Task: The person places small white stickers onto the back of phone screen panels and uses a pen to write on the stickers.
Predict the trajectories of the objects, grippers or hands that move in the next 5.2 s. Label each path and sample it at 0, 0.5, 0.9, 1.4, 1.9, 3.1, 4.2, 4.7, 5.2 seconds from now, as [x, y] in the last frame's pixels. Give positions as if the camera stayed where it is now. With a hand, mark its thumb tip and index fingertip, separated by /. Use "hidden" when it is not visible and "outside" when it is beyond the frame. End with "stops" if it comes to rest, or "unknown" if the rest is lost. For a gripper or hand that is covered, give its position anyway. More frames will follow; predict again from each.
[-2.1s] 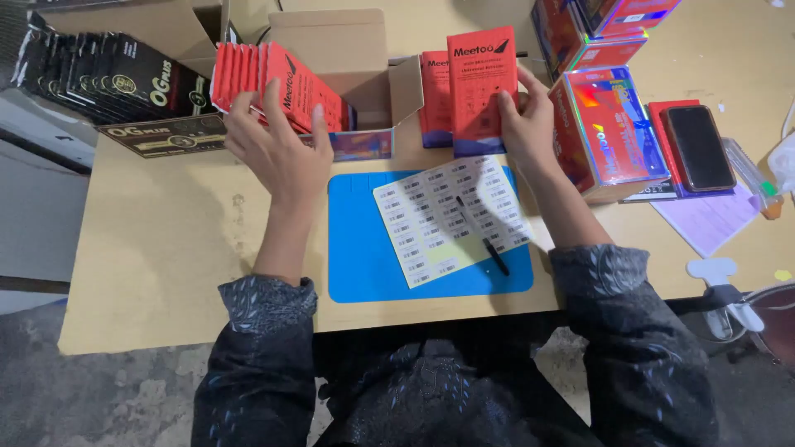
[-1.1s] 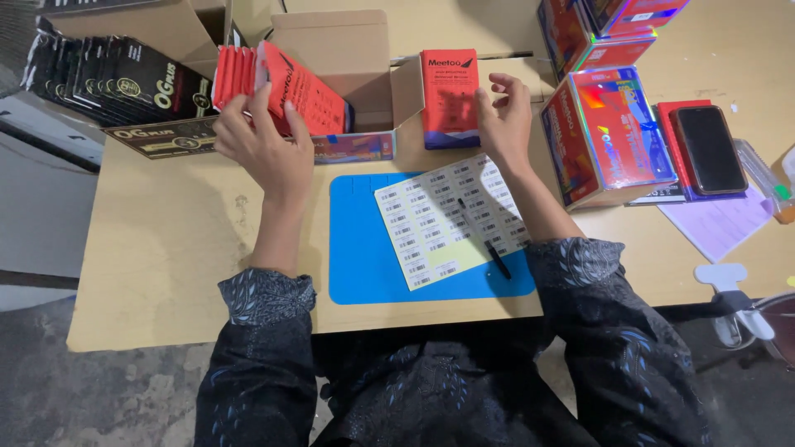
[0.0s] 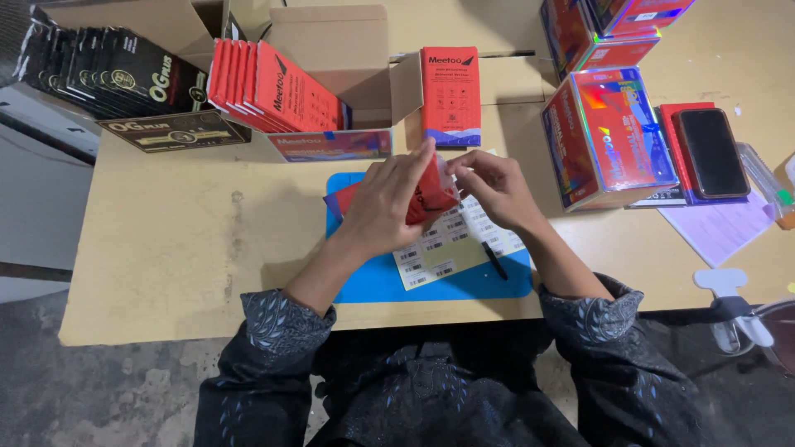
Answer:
red Meetoo pouch: [397, 196] [398, 192] [408, 238] [428, 246] [418, 247] [394, 242] stops
phone screen panel: hidden [462, 155] [471, 163] [461, 146] [447, 143] [405, 147] [416, 151] stops
sheet of white barcode stickers: [450, 230] [450, 230] [450, 230] [450, 230] [450, 230] [450, 212] stops
left hand: [436, 213]/[435, 145] [433, 204]/[429, 143] [438, 233]/[451, 175] [441, 204]/[425, 151] [437, 211]/[442, 165] [404, 202]/[406, 184] [412, 209]/[413, 196] stops
right hand: [455, 170]/[445, 172] [477, 143]/[475, 149] [515, 170]/[487, 154] [474, 147]/[479, 111] [437, 202]/[443, 189] [447, 265]/[459, 260] [446, 266]/[460, 264] [445, 265]/[458, 259] [445, 273]/[452, 261]

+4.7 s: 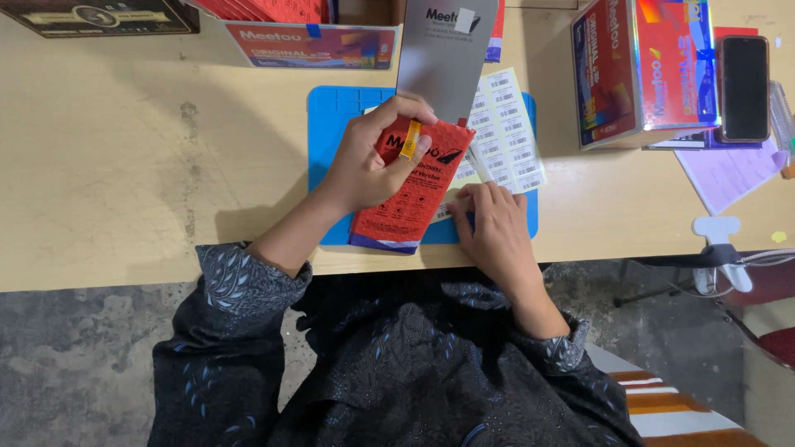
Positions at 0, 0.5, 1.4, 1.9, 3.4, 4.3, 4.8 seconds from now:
red Meetoo pouch: [410, 186] [406, 187] [410, 198] [410, 198] [414, 250] [428, 259] [428, 257]
phone screen panel: [443, 60] [444, 61] [458, 70] [450, 68] [408, 135] [402, 158] [406, 161]
black and clear pen: [477, 166] [477, 166] [477, 166] [477, 166] [482, 163] [497, 207] [495, 211]
sheet of white barcode stickers: [484, 145] [484, 146] [455, 139] stops
small white barcode sticker: hidden [449, 209] [478, 96] [451, 68] [411, 140] [407, 162] [412, 168]
left hand: [429, 140]/[433, 123] [429, 141]/[433, 121] [432, 156]/[446, 130] [435, 152]/[449, 131] [418, 212]/[419, 188] [425, 219]/[421, 199] [425, 224]/[425, 207]
right hand: [450, 206]/[465, 199] [449, 214]/[458, 201] [492, 104]/[503, 99] [474, 71]/[482, 67] [482, 199]/[490, 141] [437, 171]/[461, 176] [448, 158]/[456, 188]

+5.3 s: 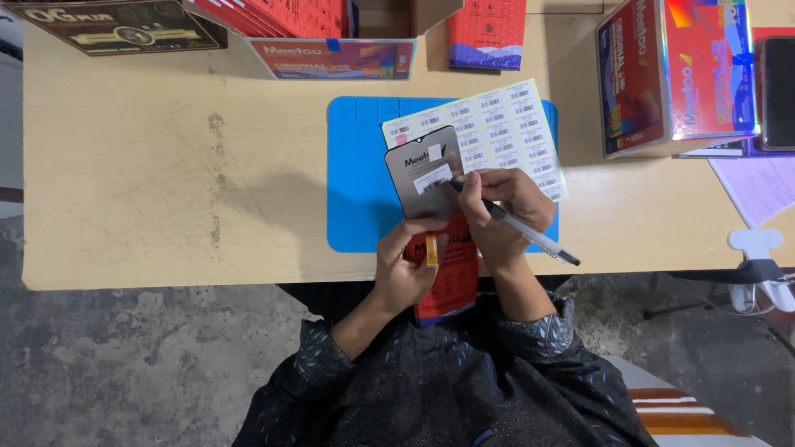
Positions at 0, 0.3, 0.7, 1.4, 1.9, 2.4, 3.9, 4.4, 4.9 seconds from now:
red Meetoo pouch: [446, 271] [445, 271] [445, 270] [444, 272] [448, 283] [455, 302] outside stops
red Meetoo pouch: [308, 17] [308, 17] [308, 17] [308, 17] [308, 17] [308, 17] outside [421, 140] [420, 157]
phone screen panel: [426, 174] [425, 175] [427, 175] [428, 176] [435, 177] [461, 203] hidden hidden hidden
black and clear pen: [515, 225] [515, 225] [518, 228] [514, 235] [501, 166] [524, 193] stops
small white barcode sticker: [432, 179] [432, 180] [434, 182] [434, 182] [437, 182] [461, 218] hidden hidden hidden
left hand: [443, 235]/[444, 223] [441, 234]/[444, 223] [442, 238]/[444, 226] [441, 239]/[444, 226] [451, 247]/[445, 221] [463, 250]/[429, 180] outside [440, 113]/[443, 44] [472, 183]/[495, 103]
right hand: [469, 169]/[478, 198] [471, 172]/[478, 203] [477, 172]/[482, 204] [478, 177]/[484, 208] [489, 175]/[523, 169] [490, 180]/[478, 165] [526, 55]/[534, 31] [476, 111]/[461, 95] [474, 155]/[466, 149]

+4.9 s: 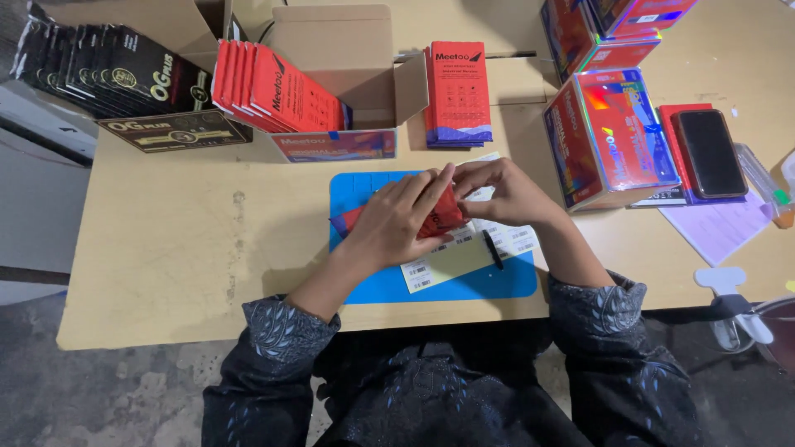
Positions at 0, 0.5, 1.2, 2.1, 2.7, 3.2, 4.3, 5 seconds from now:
red Meetoo pouch: [404, 214] [410, 252] [441, 250] [380, 215] [387, 222] [387, 223] [389, 225] [406, 243]
phone screen panel: hidden [466, 171] [453, 154] [381, 118] [393, 127] [394, 129] [398, 132] [425, 152]
black and clear pen: [484, 232] [484, 232] [484, 232] [478, 214] [463, 198] stops
sheet of white barcode stickers: [453, 236] [453, 236] [453, 236] [453, 236] [450, 212] stops
small white barcode sticker: hidden hidden hidden hidden hidden hidden [429, 277] [473, 208]
phone screen panel: hidden [466, 171] [453, 154] [381, 118] [393, 127] [394, 129] [398, 132] [425, 152]
left hand: [450, 234]/[457, 169] [428, 203]/[441, 176] [448, 210]/[434, 157] [377, 172]/[376, 145] [385, 180]/[387, 160] [385, 182]/[388, 163] [389, 184]/[392, 165] [411, 206]/[419, 184]
right hand: [446, 209]/[440, 205] [489, 172]/[475, 168] [473, 149]/[467, 127] [481, 241]/[489, 218] [426, 267]/[430, 258] [426, 267]/[431, 261] [424, 284]/[433, 280] [476, 213]/[485, 212]

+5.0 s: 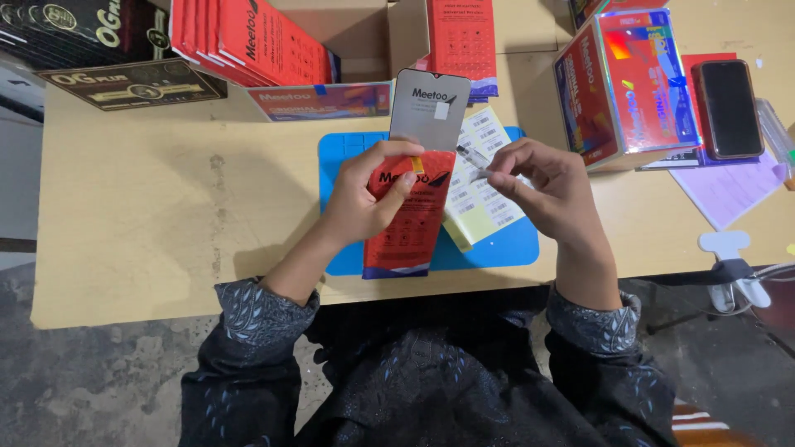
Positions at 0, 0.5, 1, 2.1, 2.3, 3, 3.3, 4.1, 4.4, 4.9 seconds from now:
red Meetoo pouch: [407, 215] [411, 222] [412, 243] [443, 282] stops
phone screen panel: [429, 110] [438, 122] [448, 136] [421, 193] [417, 196] stops
black and clear pen: [481, 163] hidden hidden [547, 162] [536, 232] [476, 221] [475, 214] [479, 213] [483, 213] [486, 216]
small white barcode sticker: [481, 175] [435, 141] [441, 157] [425, 207] [423, 209] stops
phone screen panel: [429, 110] [438, 122] [448, 136] [421, 193] [417, 196] stops
left hand: [413, 174]/[421, 148] [420, 190]/[434, 166] [416, 207]/[431, 188] [433, 250]/[434, 235] [431, 248]/[432, 233] [424, 251]/[426, 237] stops
right hand: [484, 180]/[493, 179] [448, 142]/[454, 139] [461, 157]/[472, 105] [520, 175]/[542, 182] [494, 213]/[503, 208] [450, 201]/[460, 222] [451, 199]/[459, 222] stops

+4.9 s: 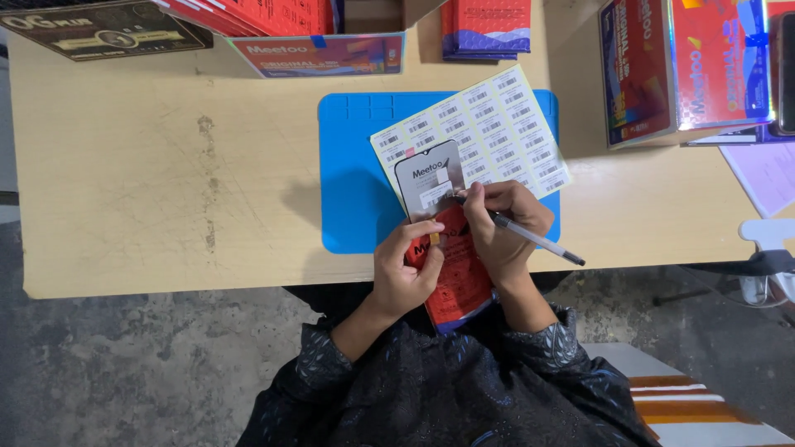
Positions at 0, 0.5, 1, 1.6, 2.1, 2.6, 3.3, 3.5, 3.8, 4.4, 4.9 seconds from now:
red Meetoo pouch: [452, 268] [445, 272] [452, 308] [532, 114] outside outside stops
red Meetoo pouch: [288, 15] [288, 15] [288, 15] [288, 15] outside outside [441, 132] [424, 138] [442, 153] [472, 235] [460, 211]
phone screen panel: [430, 179] [425, 181] [477, 212] hidden hidden hidden hidden hidden [518, 91] [509, 108] [498, 73]
phone screen panel: hidden hidden hidden hidden hidden hidden hidden hidden [518, 91] [509, 108] [498, 73]
black and clear pen: [520, 231] [516, 180] [599, 289] stops
small white barcode sticker: [436, 195] [430, 198] [476, 227] hidden hidden hidden hidden hidden hidden hidden hidden
phone screen panel: [430, 179] [425, 181] [477, 212] hidden hidden hidden hidden hidden hidden hidden hidden
left hand: [435, 243]/[442, 227] [440, 245]/[430, 219] [449, 250]/[410, 174] [378, 145]/[339, 87] outside outside [485, 174]/[447, 49] [471, 156]/[479, 77] [489, 166]/[476, 79] [486, 175]/[491, 134] [466, 153]/[471, 75]
right hand: [476, 181]/[482, 212] [495, 179]/[526, 167] [501, 193]/[489, 169] [578, 72]/[584, 20] outside [558, 14]/[556, 4] [509, 107]/[486, 84] [485, 115]/[472, 102] [535, 81]/[533, 84] [532, 59]/[527, 57] [473, 107]/[481, 116]

